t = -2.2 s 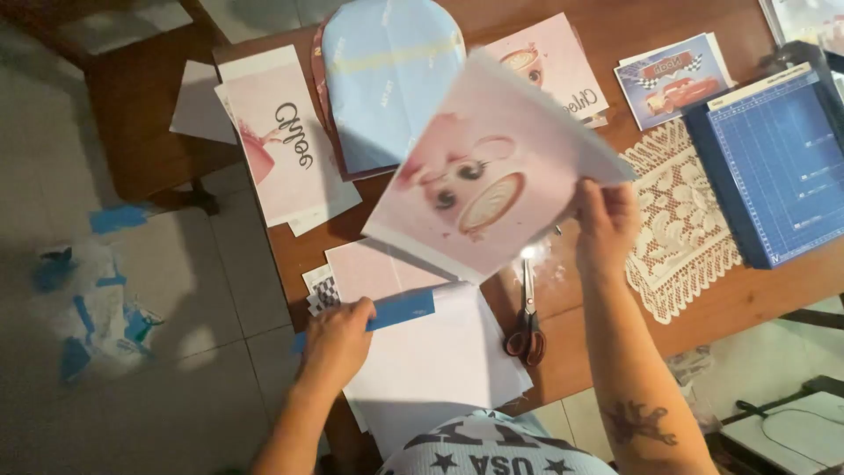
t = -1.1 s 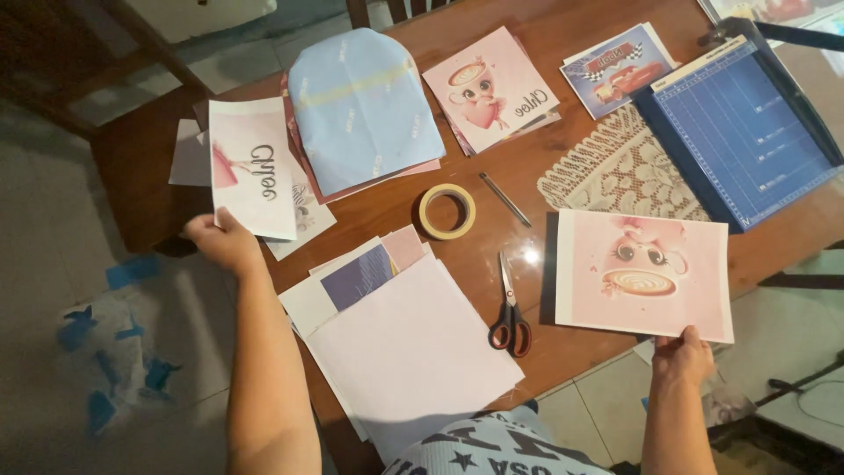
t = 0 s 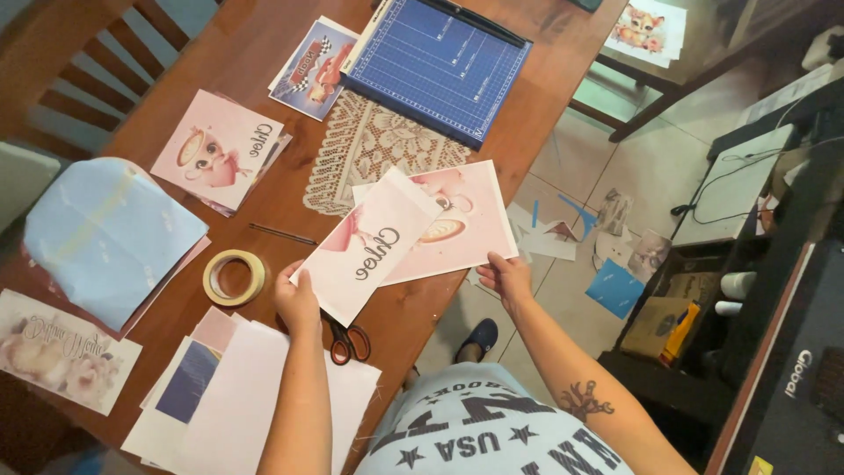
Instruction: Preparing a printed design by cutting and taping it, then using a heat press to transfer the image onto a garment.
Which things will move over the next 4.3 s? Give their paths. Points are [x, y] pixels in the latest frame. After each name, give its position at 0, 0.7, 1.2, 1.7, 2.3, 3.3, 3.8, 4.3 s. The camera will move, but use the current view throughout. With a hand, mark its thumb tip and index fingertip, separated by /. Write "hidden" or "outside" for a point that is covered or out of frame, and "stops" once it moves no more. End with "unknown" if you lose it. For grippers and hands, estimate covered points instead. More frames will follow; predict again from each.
pink cartoon cup print sheet: [446, 219] [473, 226] [560, 228] [591, 224] [501, 123] [465, 92] [461, 68] [456, 52]
Chloe name print with blue back: [367, 245] [346, 230] [364, 211] [382, 193] stops
left hand: [306, 272]/[303, 265] [288, 268]/[286, 260] unknown
right hand: [488, 252]/[490, 256] [528, 262]/[530, 265] [604, 290]/[600, 292] [633, 292]/[628, 291] [544, 177]/[543, 180] [526, 62]/[529, 64] [519, 36]/[525, 38] [478, 11]/[484, 18]

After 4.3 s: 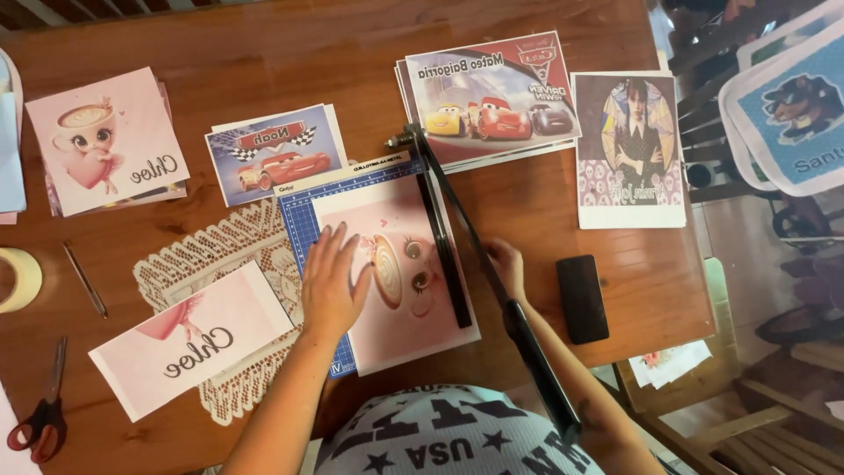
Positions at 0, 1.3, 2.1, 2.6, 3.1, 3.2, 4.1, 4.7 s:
left hand: [371, 262]/[357, 236] [364, 232]/[341, 193] [359, 232]/[339, 196] [356, 230]/[337, 196] [364, 232]/[337, 193] [365, 233]/[336, 193] [368, 237]/[337, 195] [369, 240]/[340, 197]
right hand: [473, 244]/[475, 251] [436, 168]/[438, 175] [438, 170]/[439, 177] [436, 171]/[437, 178] [435, 172]/[434, 177] [436, 171]/[435, 177] [436, 172]/[437, 177] [451, 243]/[456, 248]

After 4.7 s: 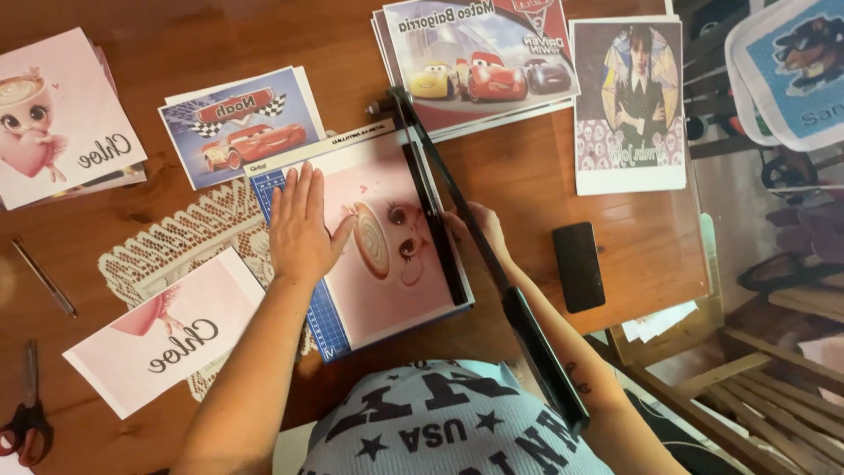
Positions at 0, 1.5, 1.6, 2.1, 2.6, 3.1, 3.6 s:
paper cutter's black blade arm: [485, 253] [460, 245] [468, 254] stops
left hand: [355, 218]/[319, 172] [356, 217]/[320, 173] [354, 218]/[319, 173] [355, 218]/[319, 174] [366, 324]/[342, 287] [145, 389]/[108, 370] [140, 391]/[98, 373]
right hand: [444, 216]/[449, 220] [508, 357]/[496, 331] [526, 320]/[502, 319] [529, 420]/[531, 410] [509, 358]/[504, 346] [444, 362]/[440, 355] [297, 364]/[338, 322]

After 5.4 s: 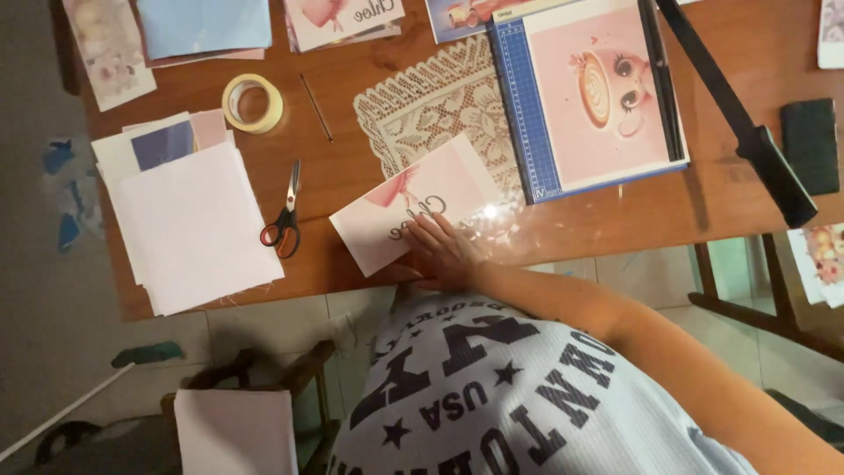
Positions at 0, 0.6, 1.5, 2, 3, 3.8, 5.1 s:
Chloe name print with blue back: [415, 206] [447, 167] [420, 199] [402, 188] stops
masking tape roll: [252, 104] [252, 104] [264, 92] [336, 150] [354, 192] [340, 214] [329, 174]
right hand: [413, 287]/[404, 233] [470, 188]/[474, 193] [448, 215]/[440, 245] [323, 173]/[347, 132] [363, 256]/[369, 241] [354, 267]/[358, 256] [492, 141]/[493, 144]

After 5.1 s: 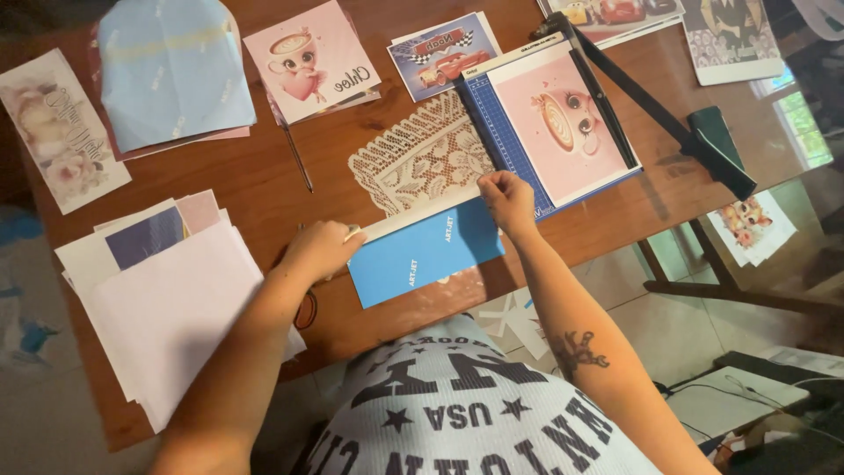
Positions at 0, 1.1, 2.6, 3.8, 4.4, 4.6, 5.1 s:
masking tape roll: [346, 240] [314, 242] [230, 213] stops
strip of masking tape: [422, 211] [414, 217] [452, 281] [406, 213] stops
left hand: [362, 236]/[349, 255] [316, 238]/[314, 256] [398, 300]/[399, 301] [349, 234]/[347, 231] [350, 235]/[338, 234] stops
right hand: [482, 184]/[483, 186] [491, 193]/[500, 189] [531, 265]/[547, 268] [467, 187]/[469, 189] stops

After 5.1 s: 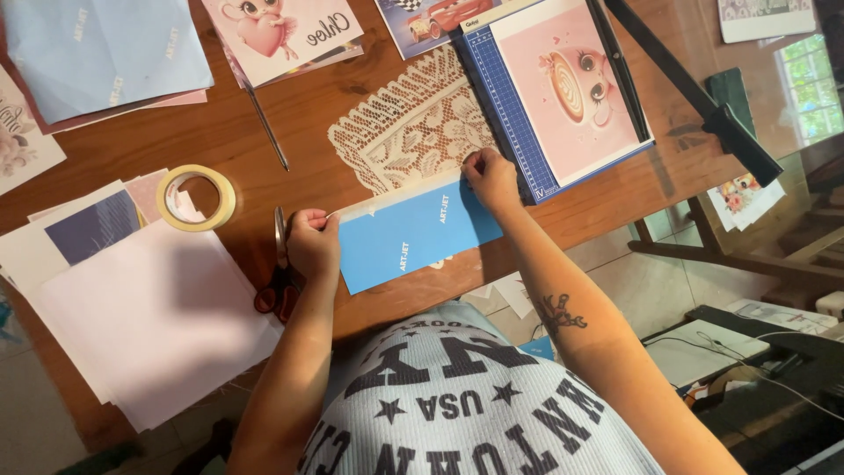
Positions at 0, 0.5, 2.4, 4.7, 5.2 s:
left hand: [335, 216]/[322, 216] [334, 218]/[322, 216] [528, 398]/[533, 388] outside/[543, 471] outside
right hand: [467, 166]/[470, 167] [462, 170]/[469, 167] outside outside outside

